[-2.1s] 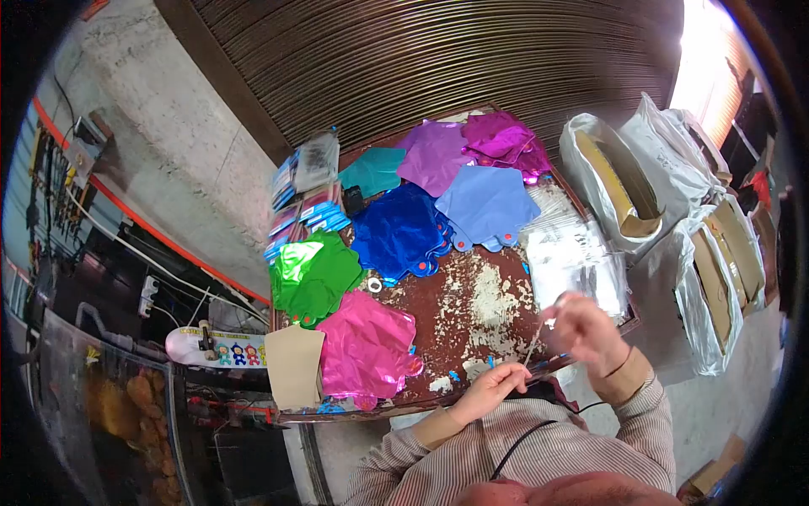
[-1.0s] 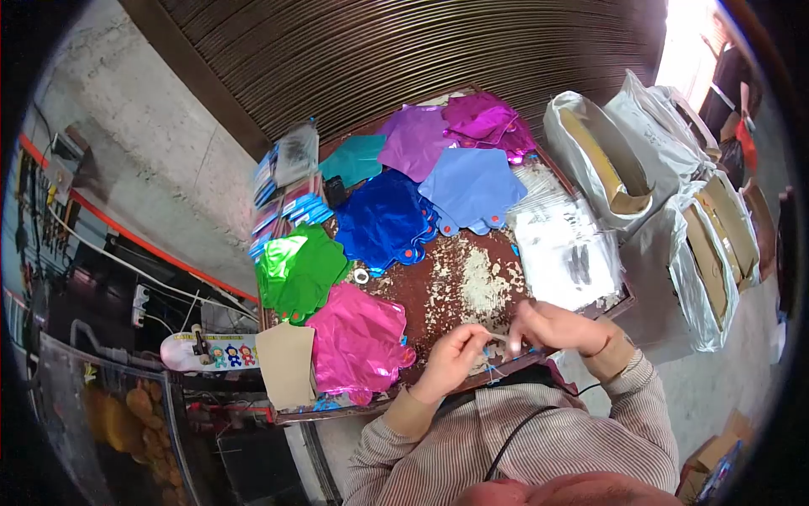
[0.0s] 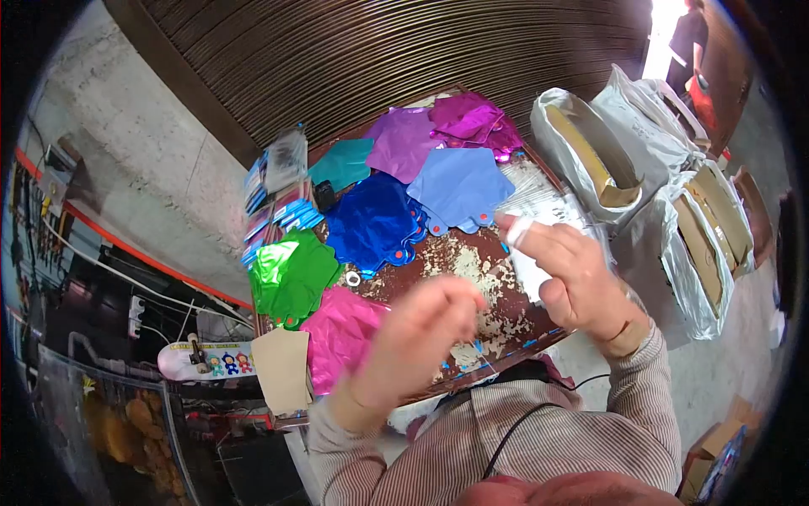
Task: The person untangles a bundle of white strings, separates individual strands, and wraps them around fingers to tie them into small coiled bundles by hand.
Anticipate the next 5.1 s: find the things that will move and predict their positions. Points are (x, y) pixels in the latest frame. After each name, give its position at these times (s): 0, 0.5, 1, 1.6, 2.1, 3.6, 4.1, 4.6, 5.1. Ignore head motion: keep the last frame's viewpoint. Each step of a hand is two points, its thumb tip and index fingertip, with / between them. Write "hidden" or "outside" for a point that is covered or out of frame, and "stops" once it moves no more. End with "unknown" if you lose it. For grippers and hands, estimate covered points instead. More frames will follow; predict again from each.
white string wound into a small coil: (517, 230) (495, 295) (469, 284) (490, 364) (575, 166) (473, 315) (481, 343) (456, 321) (445, 298)
left hand: (464, 307)/(479, 301) (448, 290)/(456, 286) (468, 313)/(473, 312) (478, 341)/(487, 334) (505, 350)/(515, 346) (468, 332)/(473, 326) (471, 333)/(478, 333) (445, 305)/(456, 296) (447, 309)/(438, 291)
right hand: (536, 280)/(513, 231) (509, 249)/(486, 284) (496, 266)/(487, 320) (505, 312)/(482, 371) (644, 124)/(567, 181) (493, 319)/(475, 335) (494, 311)/(474, 315) (487, 302)/(453, 340) (484, 280)/(438, 303)

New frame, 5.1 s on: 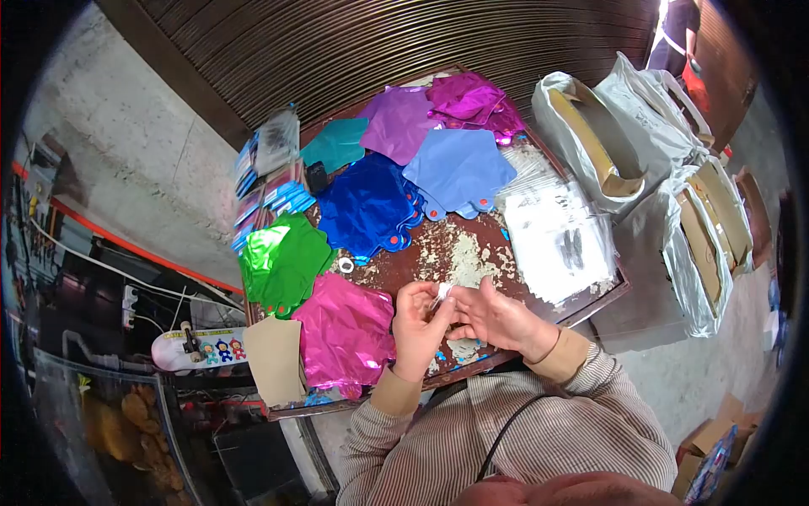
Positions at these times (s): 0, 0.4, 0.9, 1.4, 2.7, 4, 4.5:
white string wound into a small coil: (444, 291) (444, 291) (438, 287) (333, 249) stops
long bundle of white strings: hidden hidden hidden hidden (475, 387) (476, 397) (507, 398)
left hand: (445, 302)/(436, 282) (439, 305)/(436, 301) (419, 291)/(416, 288) (326, 258)/(326, 257) (461, 409)/(458, 401) (459, 409)/(450, 378) (428, 450)/(416, 436)
right hand: (486, 272)/(436, 295) (462, 302)/(439, 295) (449, 324)/(436, 295) (465, 333)/(458, 324) (511, 376)/(508, 371) (485, 414)/(486, 409) (501, 428)/(498, 423)

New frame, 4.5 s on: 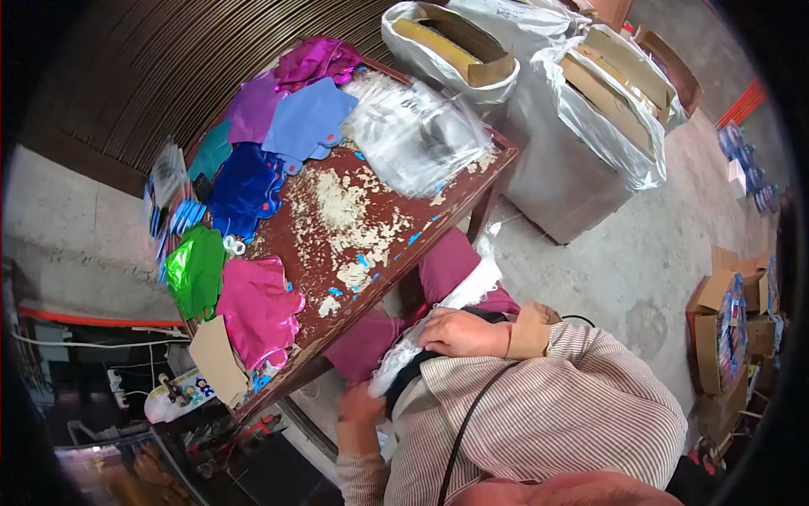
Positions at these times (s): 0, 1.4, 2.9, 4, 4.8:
long bundle of white strings: (436, 316) (322, 376) (382, 343) (366, 335) (366, 335)
single white string strand: hidden (305, 367) (385, 347) (165, 246) (267, 186)
left hand: (387, 399)/(372, 389) (253, 423)/(247, 420) (371, 358)/(371, 348) (147, 229)/(157, 208) (271, 263)/(282, 251)
right hand: (431, 347)/(426, 343) (317, 355)/(309, 357) (402, 316)/(397, 315) (173, 273)/(175, 290) (266, 161)/(263, 179)

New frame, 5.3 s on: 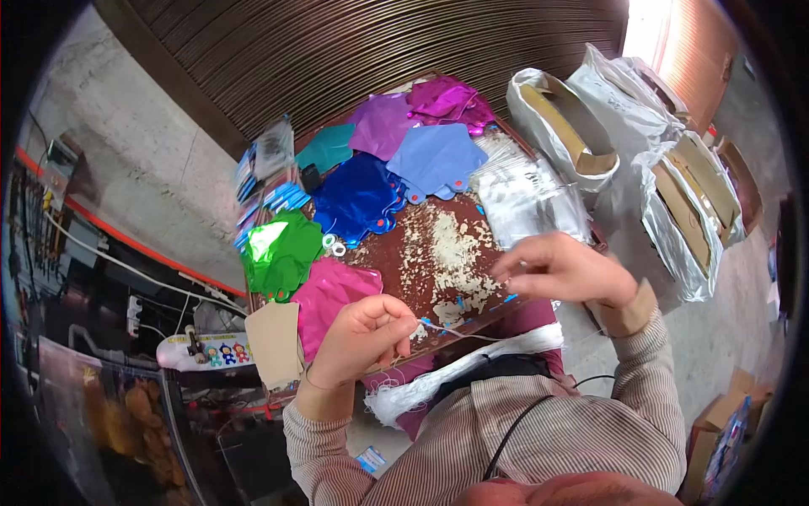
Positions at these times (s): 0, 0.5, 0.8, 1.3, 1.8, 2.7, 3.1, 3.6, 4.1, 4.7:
single white string strand: (436, 328) (434, 313) (433, 313) (457, 308) (441, 262) (445, 139) (432, 188) (450, 243) (461, 217) (455, 274)
left hand: (408, 324)/(409, 324) (423, 309)/(424, 310) (423, 309)/(426, 311) (442, 353)/(444, 345) (442, 301)/(451, 298) (371, 290)/(359, 260) (438, 241)/(447, 217) (404, 242)/(423, 250) (445, 269)/(455, 272) (434, 281)/(444, 285)
right hand: (516, 285)/(507, 281) (448, 313)/(447, 313) (447, 315)/(447, 315) (457, 290)/(454, 294) (457, 250)/(454, 257) (472, 24)/(472, 39) (428, 132)/(430, 142) (489, 235)/(485, 229) (471, 204)/(457, 215) (458, 257)/(461, 260)

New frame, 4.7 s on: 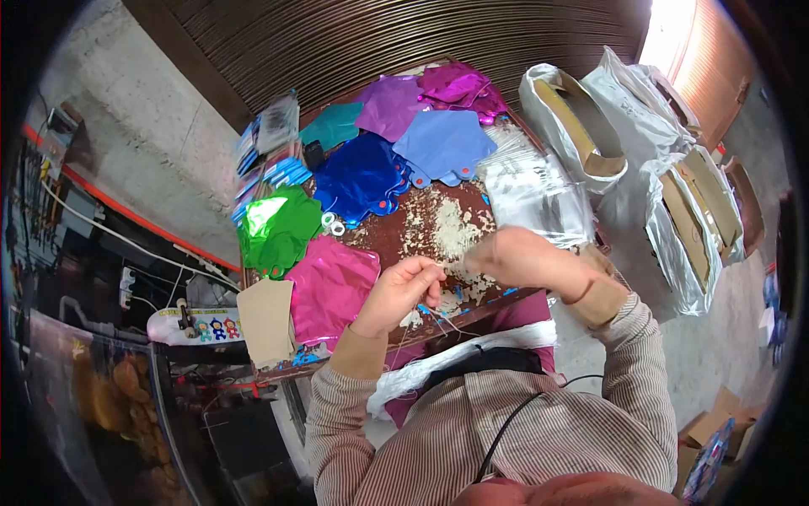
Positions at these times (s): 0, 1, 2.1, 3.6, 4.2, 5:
single white string strand: (459, 263) (525, 112) (612, 66) (626, 119) (682, 142) (441, 180)
left hand: (436, 268)/(445, 273) (438, 363)/(445, 361) (418, 359)/(425, 362) (136, 422)/(135, 417) (406, 393)/(392, 374) (366, 275)/(347, 232)
right hand: (463, 246)/(465, 249) (534, 101)/(527, 94) (610, 75)/(602, 64) (646, 105)/(641, 99) (694, 119)/(687, 112) (454, 186)/(441, 203)

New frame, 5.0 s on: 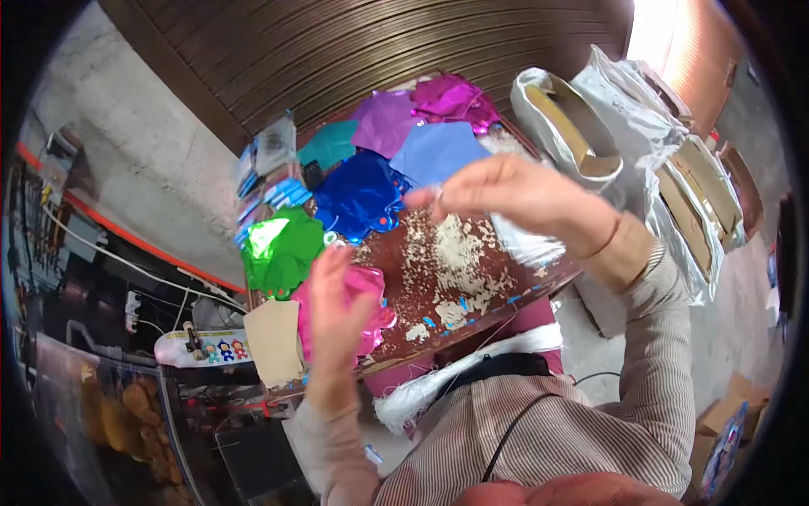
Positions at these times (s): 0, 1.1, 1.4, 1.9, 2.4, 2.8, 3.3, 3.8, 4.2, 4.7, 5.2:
single white string strand: (437, 197) (460, 248) (463, 243) (469, 275) (473, 340) (472, 281) (471, 295) (470, 307) (485, 295) (489, 268) (477, 325)
left hand: (370, 292)/(350, 251) (448, 282)/(452, 278) (453, 299)/(456, 293) (460, 317)/(464, 311) (450, 319)/(456, 314) (456, 334)/(462, 332) (456, 336)/(462, 335) unknown
right hand: (450, 202)/(438, 219) (490, 228)/(457, 254) (485, 256)/(449, 263) (492, 285)/(457, 293) (496, 300)/(471, 343) (495, 304)/(469, 340) (500, 327)/(478, 353) (497, 335)/(488, 351) (503, 328)/(479, 337) (502, 302)/(475, 294) (508, 294)/(476, 311)

